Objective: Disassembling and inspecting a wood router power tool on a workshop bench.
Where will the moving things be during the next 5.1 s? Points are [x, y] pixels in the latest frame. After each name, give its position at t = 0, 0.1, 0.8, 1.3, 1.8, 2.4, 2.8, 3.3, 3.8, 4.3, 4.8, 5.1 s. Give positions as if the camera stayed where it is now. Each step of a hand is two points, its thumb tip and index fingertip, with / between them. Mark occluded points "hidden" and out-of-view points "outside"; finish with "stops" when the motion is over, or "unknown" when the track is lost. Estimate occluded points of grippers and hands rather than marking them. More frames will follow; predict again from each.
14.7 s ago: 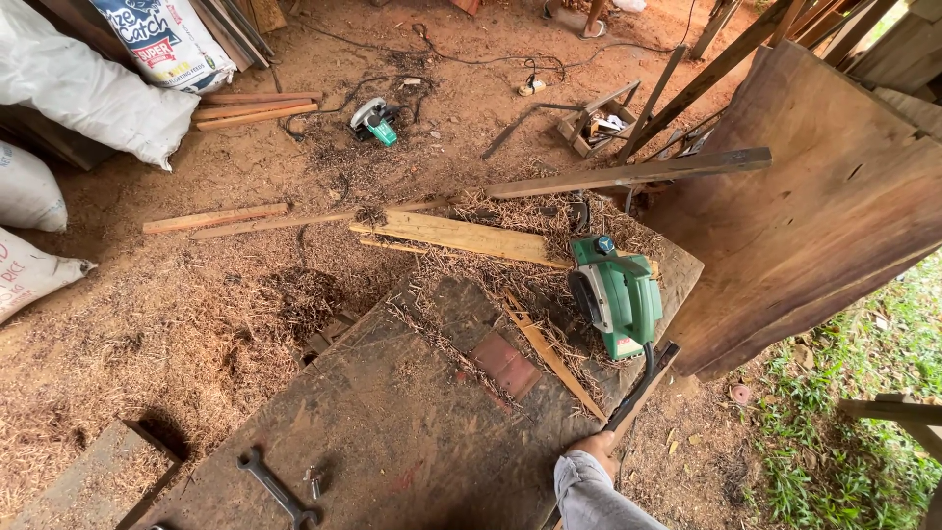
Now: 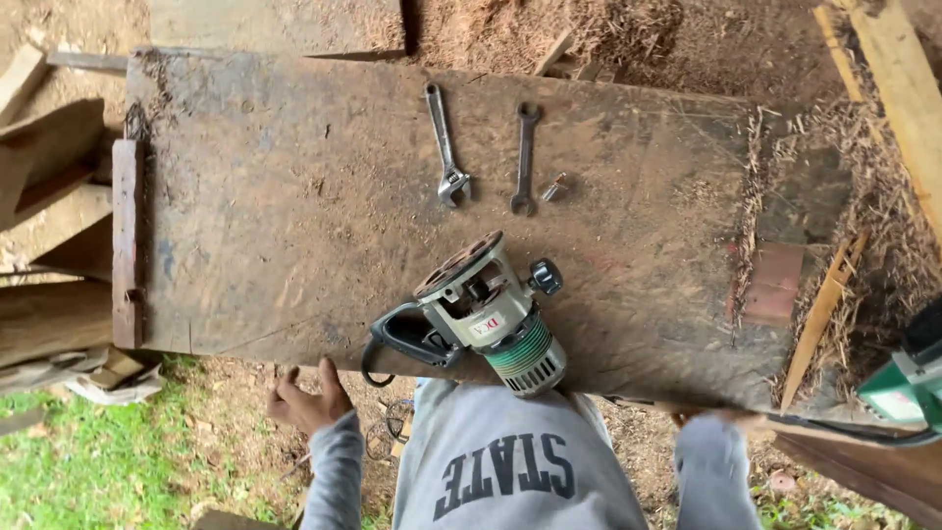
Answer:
green and silver wood router: [483, 317] [483, 317] [499, 327] [496, 327] [497, 324] [500, 311] [508, 313] [509, 312] [508, 310] [506, 307] [501, 304] [498, 298]
left hand: [325, 362]/[293, 373] [350, 370]/[324, 373] [445, 348]/[423, 330] [448, 333]/[411, 309] [458, 314]/[423, 292] [450, 305]/[425, 297] [457, 311]/[435, 298] [459, 309]/[432, 295] [458, 308]/[430, 292] [456, 305]/[429, 290] [454, 301]/[429, 292] [460, 295]/[435, 292]
right hand: [646, 504]/[646, 496] [653, 490]/[653, 483] [556, 306]/[564, 274] [552, 316]/[547, 320] [562, 289]/[547, 281] [550, 280]/[543, 285] [562, 254]/[554, 248] [556, 255]/[551, 248] [535, 247]/[554, 249] [540, 252]/[544, 245] [544, 252]/[542, 240] [543, 276]/[543, 263]

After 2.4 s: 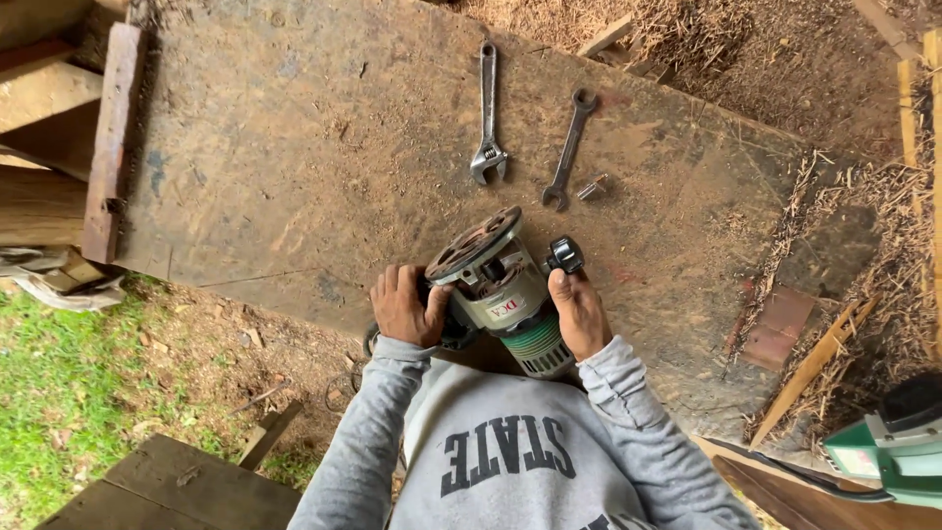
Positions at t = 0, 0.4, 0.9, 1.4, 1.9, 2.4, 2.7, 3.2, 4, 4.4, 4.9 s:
green and silver wood router: [497, 296] [506, 300] [507, 299] [507, 297] [505, 294] [500, 289] [498, 283] [510, 271] [496, 258] [493, 263] [487, 268]
left hand: [449, 283]/[423, 269] [455, 290]/[432, 272] [458, 289]/[430, 269] [457, 288]/[429, 265] [455, 285]/[428, 263] [453, 280]/[428, 264] [461, 275]/[434, 266] [503, 320]/[453, 277] [481, 283]/[443, 269] [473, 280]/[434, 279] [471, 292]/[438, 284]
right hand: [559, 275]/[548, 278] [578, 252]/[569, 242] [571, 251]/[565, 242] [552, 239]/[568, 243] [557, 246]/[560, 237] [560, 246]/[558, 232] [555, 272]/[553, 255] [555, 328]/[552, 263] [640, 253]/[580, 245] [658, 260]/[591, 266] [603, 263]/[555, 238]

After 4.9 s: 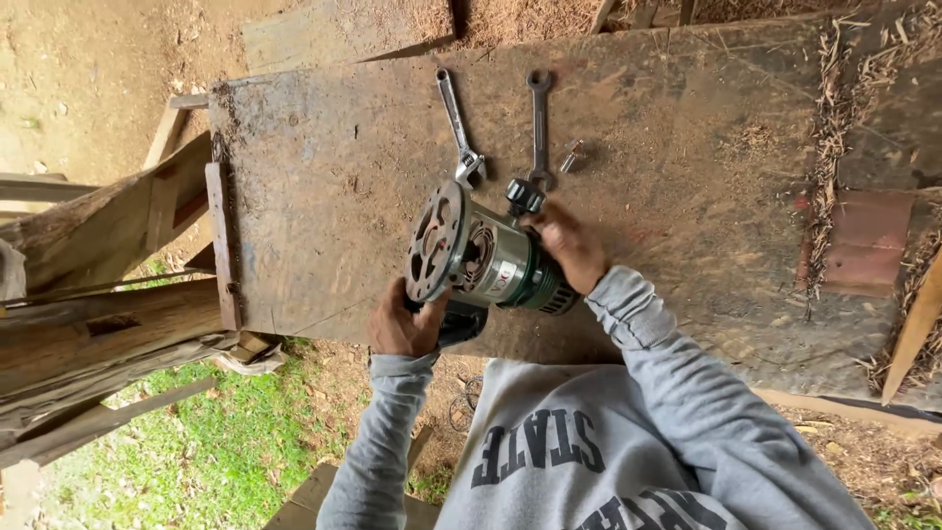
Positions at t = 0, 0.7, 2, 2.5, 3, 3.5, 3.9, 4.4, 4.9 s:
green and silver wood router: [487, 262] [508, 279] [513, 270] [500, 257] [504, 255] [501, 257] stops
left hand: [443, 285]/[423, 285] [482, 318]/[442, 301] [492, 301]/[450, 281] [474, 289]/[444, 279] [476, 289]/[437, 284] [469, 280]/[441, 277] [469, 281]/[443, 278] [471, 284]/[441, 283] [463, 277]/[442, 275]
right hand: [561, 225]/[535, 215] [607, 230]/[569, 214] [576, 255]/[551, 227] [579, 236]/[564, 234] [602, 207]/[556, 200] [540, 241]/[543, 242] [535, 249]/[538, 241] [587, 222]/[572, 218] [529, 239]/[533, 238]

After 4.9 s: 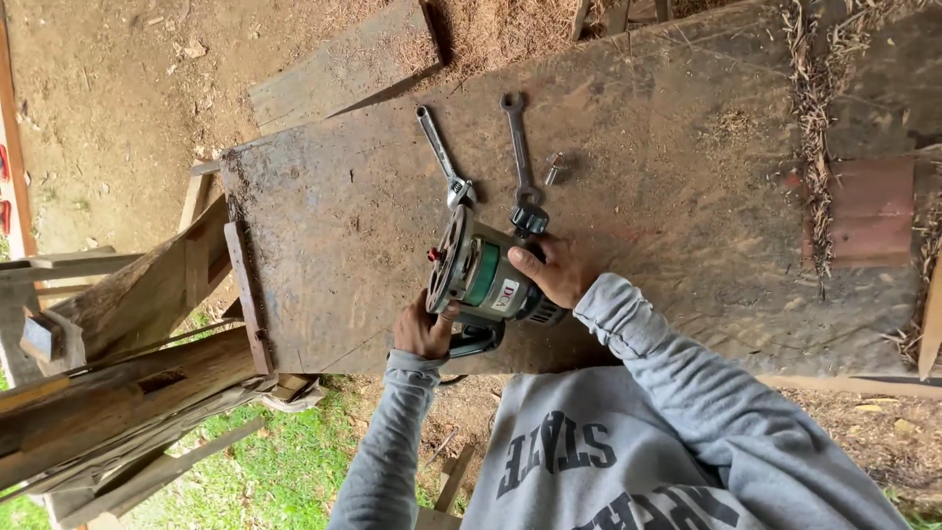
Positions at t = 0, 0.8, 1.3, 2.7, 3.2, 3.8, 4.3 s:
green and silver wood router: [492, 275] [496, 276] [491, 278] [487, 297] [487, 299] [487, 299] [498, 297]
silver adjustable wrench: [443, 158] [443, 158] [443, 158] [434, 171] [439, 185] [442, 151] [484, 220]
left hand: [458, 301]/[442, 300] [466, 308]/[437, 310] [463, 306]/[441, 311] [398, 327]/[413, 302] [430, 367]/[410, 357] [400, 345]/[389, 335] [444, 276]/[446, 260]
right hand: [515, 256]/[525, 252] [529, 255]/[532, 250] [536, 241]/[548, 230] [446, 196]/[467, 181] [456, 180]/[464, 159] [474, 161]/[471, 158] [511, 208]/[490, 188]

